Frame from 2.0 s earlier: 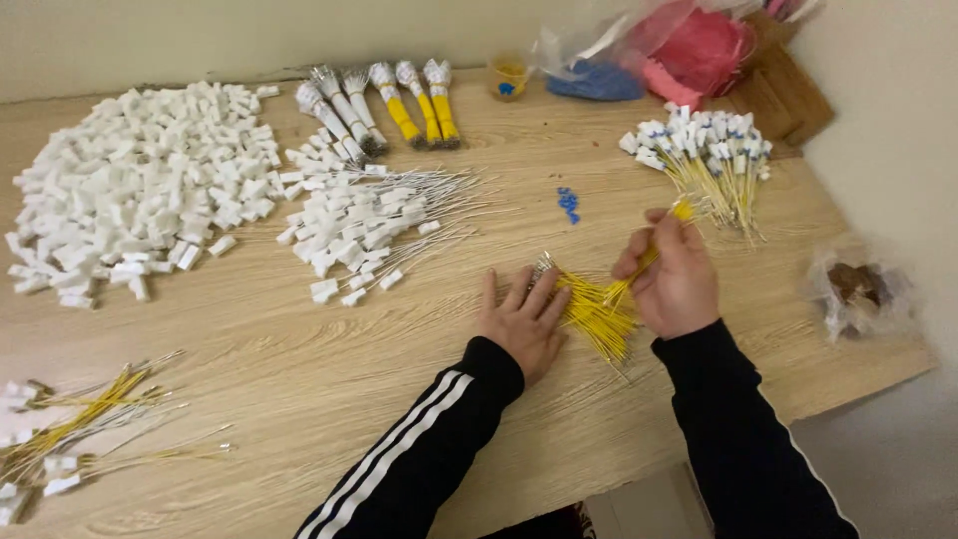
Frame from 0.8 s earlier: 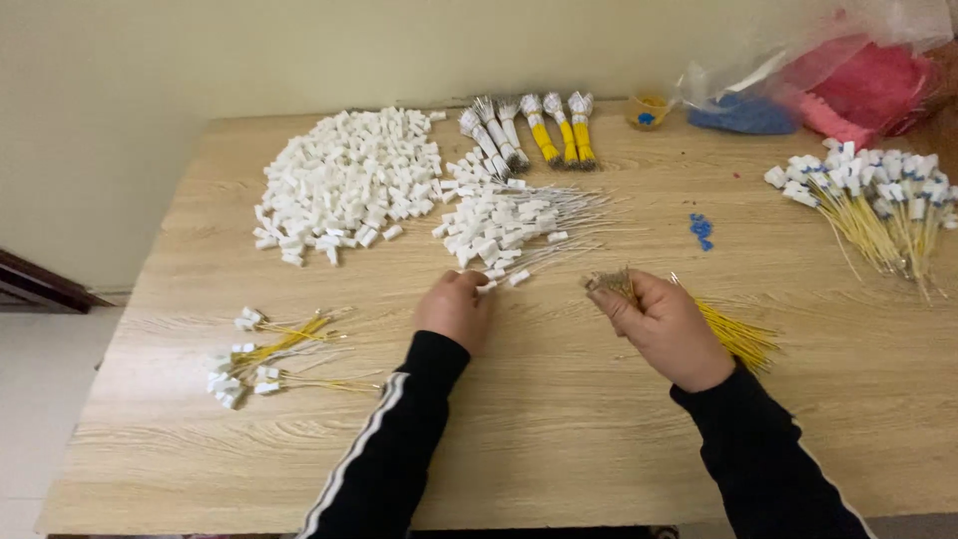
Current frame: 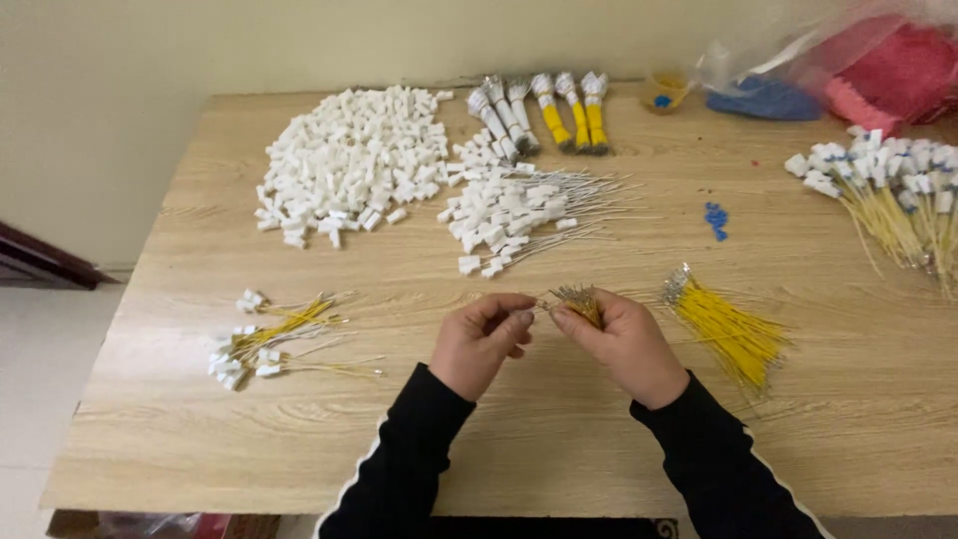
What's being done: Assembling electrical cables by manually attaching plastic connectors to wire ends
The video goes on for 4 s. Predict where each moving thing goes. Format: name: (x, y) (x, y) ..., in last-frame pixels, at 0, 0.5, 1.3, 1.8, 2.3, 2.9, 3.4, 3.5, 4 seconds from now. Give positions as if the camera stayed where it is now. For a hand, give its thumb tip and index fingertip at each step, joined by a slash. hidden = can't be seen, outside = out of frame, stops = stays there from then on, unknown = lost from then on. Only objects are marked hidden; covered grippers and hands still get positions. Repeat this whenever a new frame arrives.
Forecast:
handful of yellow wires with metal terminals: (584, 305) (584, 313) (572, 338) (570, 333) (576, 328) (565, 331) (565, 330) (565, 329) (558, 323)
left hand: (528, 319)/(531, 303) (524, 329)/(529, 327) (523, 336)/(527, 336) (505, 335)/(509, 319) stops
right hand: (554, 312)/(560, 324) (557, 312)/(561, 337) (539, 339)/(547, 332) (544, 335)/(546, 331) (547, 327)/(550, 342) (539, 328)/(541, 343) (546, 329)/(554, 348) stops

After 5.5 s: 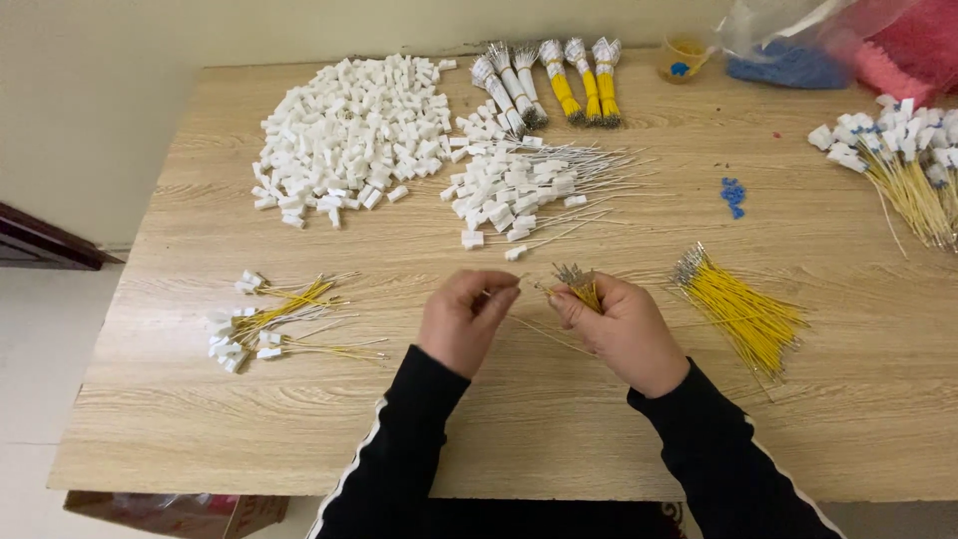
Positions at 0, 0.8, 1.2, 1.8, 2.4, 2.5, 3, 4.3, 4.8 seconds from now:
handful of yellow wires with metal terminals: (585, 290) (573, 307) (584, 307) (571, 312) (554, 314) (551, 313) (618, 264) (571, 303) (567, 305)
white plastic connector with wire: (515, 252) (515, 252) (515, 252) (515, 252) (515, 252) (515, 252) (514, 251) hidden (514, 318)
left hand: (515, 290)/(513, 280) (525, 317)/(524, 310) (510, 313)/(510, 302) (510, 314)/(520, 308) (516, 315)/(520, 310) (514, 313)/(516, 307) (521, 266)/(508, 252) (524, 311)/(523, 305) (505, 306)/(513, 304)
right hand: (556, 299)/(560, 304) (541, 315)/(541, 314) (549, 316)/(550, 312) (544, 325)/(550, 326) (540, 322)/(543, 327) (534, 314)/(541, 322) (604, 255)/(591, 260) (540, 309)/(544, 316) (547, 309)/(554, 328)

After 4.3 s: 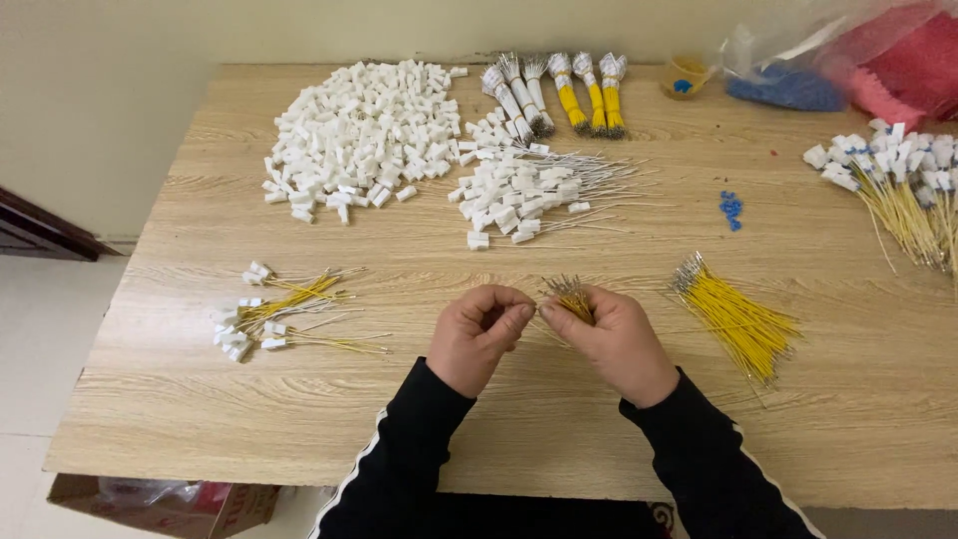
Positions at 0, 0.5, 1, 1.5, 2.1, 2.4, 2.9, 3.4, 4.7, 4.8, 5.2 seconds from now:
handful of yellow wires with metal terminals: (575, 301) (570, 302) (568, 308) (565, 308) (571, 306) (570, 306) (565, 304) (553, 300) (689, 271) (698, 273) (730, 269)
left hand: (528, 308)/(527, 303) (510, 303)/(516, 302) (505, 298)/(517, 302) (505, 298)/(516, 302) (506, 300)/(516, 301) (508, 299)/(518, 301) (516, 305)/(523, 305) (519, 303)/(523, 305) (556, 379)/(551, 372) (542, 376)/(541, 366) (489, 366)/(488, 348)
right hand: (544, 306)/(548, 313) (552, 305)/(558, 325) (546, 313)/(550, 328) (542, 314)/(537, 316) (545, 319)/(545, 315) (547, 315)/(548, 317) (541, 320)/(545, 317) (537, 309)/(546, 322) (687, 233)/(668, 232) (706, 232)/(685, 230) (726, 243)/(711, 236)

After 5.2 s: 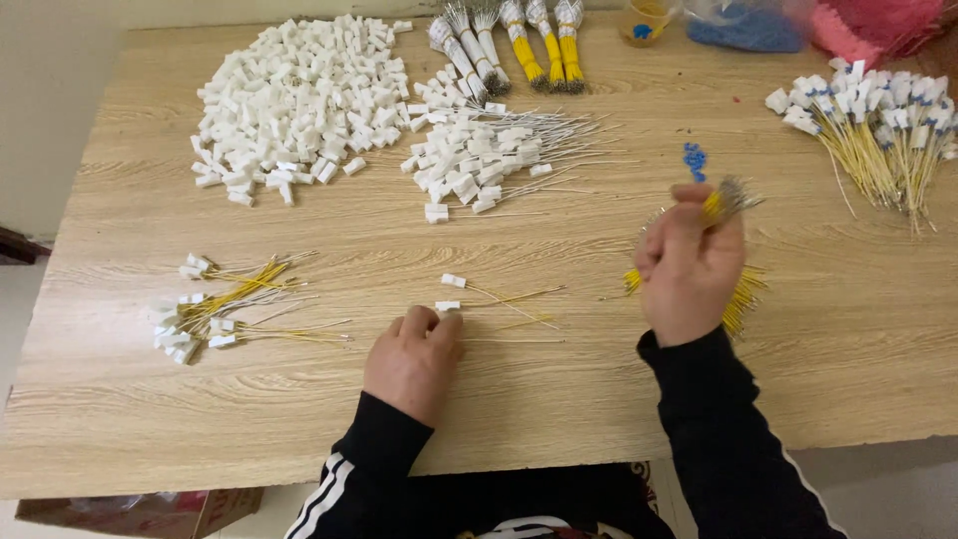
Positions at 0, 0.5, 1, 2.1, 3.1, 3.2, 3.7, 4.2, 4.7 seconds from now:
handful of yellow wires with metal terminals: (696, 228) (704, 251) (627, 283) (589, 242) (531, 303) (530, 303) (532, 304) (523, 303) (519, 299)
white plastic connector with wire: (437, 216) (437, 216) (437, 216) (443, 219) (476, 314) (477, 314) (488, 318) stops
left hand: (457, 345)/(454, 326) (486, 335)/(477, 290) (515, 356)/(511, 315) (441, 232)/(434, 217) (472, 315)/(475, 295) (468, 311)/(476, 297) (477, 316)/(486, 304) stops
right hand: (691, 199)/(675, 194) (723, 228)/(704, 209) (612, 304)/(623, 283) (560, 251)/(562, 240) (505, 312)/(514, 313) (503, 315)/(515, 317) (503, 314)/(513, 323) (506, 318)/(515, 321) (504, 308)/(515, 315)

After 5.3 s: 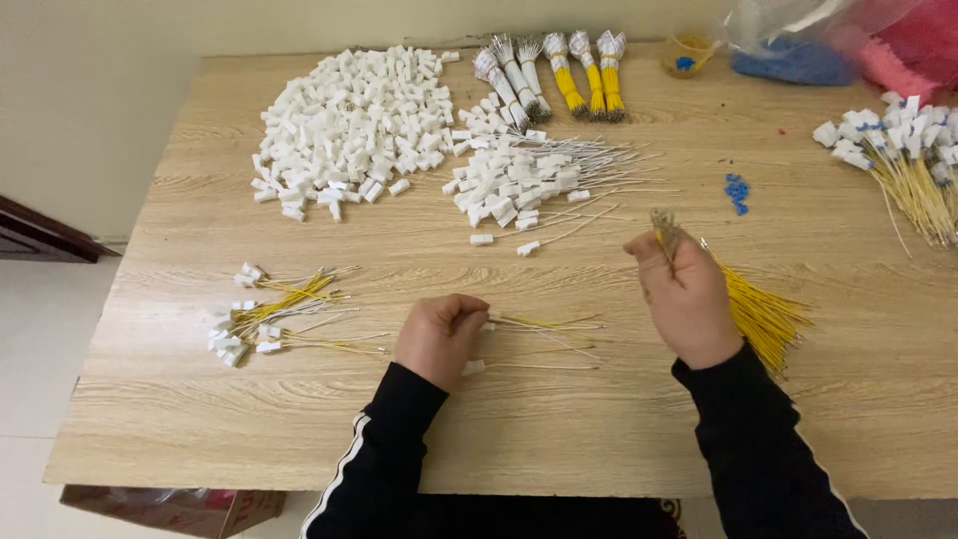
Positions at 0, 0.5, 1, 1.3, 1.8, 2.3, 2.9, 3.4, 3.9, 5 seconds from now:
handful of yellow wires with metal terminals: (668, 247) (646, 275) (713, 270) (657, 301) (632, 294) (635, 279) (579, 300) (585, 306) (578, 309) (562, 313)
white plastic connector with wire: (481, 240) (481, 240) (481, 240) (481, 240) (481, 240) (493, 237) (512, 306) (520, 320) (519, 318) (527, 325)
single yellow wire: hidden hidden (622, 342) (588, 328) (588, 319) hidden hidden hidden hidden hidden
left hand: (487, 315)/(488, 305) (562, 283)/(555, 258) (601, 374)/(602, 364) (582, 351)/(584, 341) (565, 324)/(566, 311) (492, 246)/(488, 232) (494, 297)/(514, 293) (503, 312)/(517, 302) (505, 318)/(512, 304) (513, 325)/(517, 311)
right hand: (635, 246)/(624, 261) (667, 223)/(632, 248) (794, 218)/(744, 227) (637, 261)/(623, 271) (611, 269)/(594, 279) (613, 259)/(604, 263) (554, 305)/(559, 305) (564, 315)/(563, 318) (559, 320)/(560, 328) (547, 322)/(560, 324)

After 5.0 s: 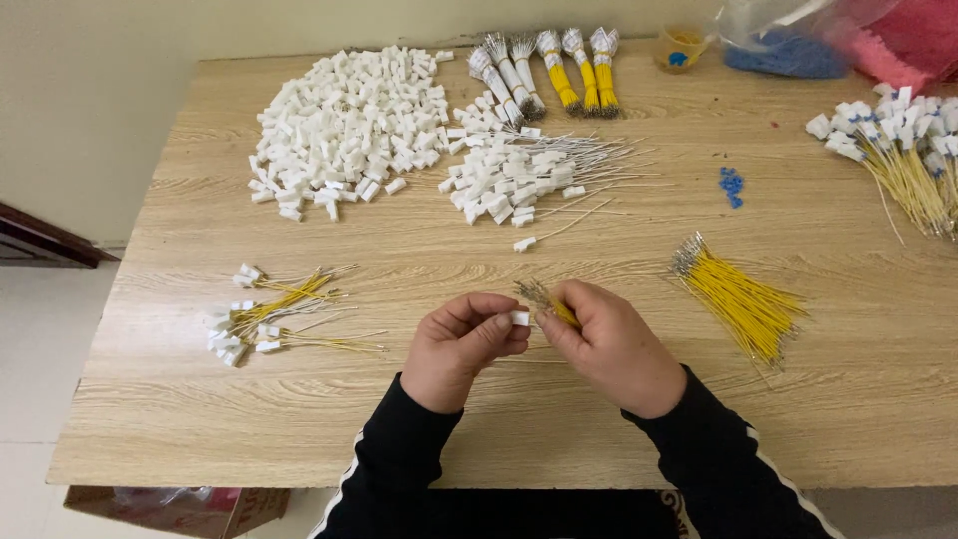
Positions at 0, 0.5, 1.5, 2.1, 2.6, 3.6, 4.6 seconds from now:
handful of yellow wires with metal terminals: (554, 307) (637, 243) (572, 280) (573, 283) (573, 285) (546, 296) (600, 245)
white plastic connector with wire: (519, 319) (495, 310) hidden hidden hidden hidden hidden
white plastic connector with wire: (524, 244) (524, 244) hidden (503, 290) (515, 293) (523, 303) hidden
left hand: (506, 319)/(511, 305) (492, 317)/(495, 305) (529, 290)/(528, 278) (512, 294)/(511, 276) (504, 290)/(513, 280) (513, 301)/(515, 299) (525, 234)/(517, 231)
right hand: (539, 316)/(553, 317) (608, 248)/(598, 265) (561, 286)/(562, 299) (544, 289)/(545, 295) (546, 292)/(553, 300) (534, 300)/(541, 310) (576, 247)/(575, 256)

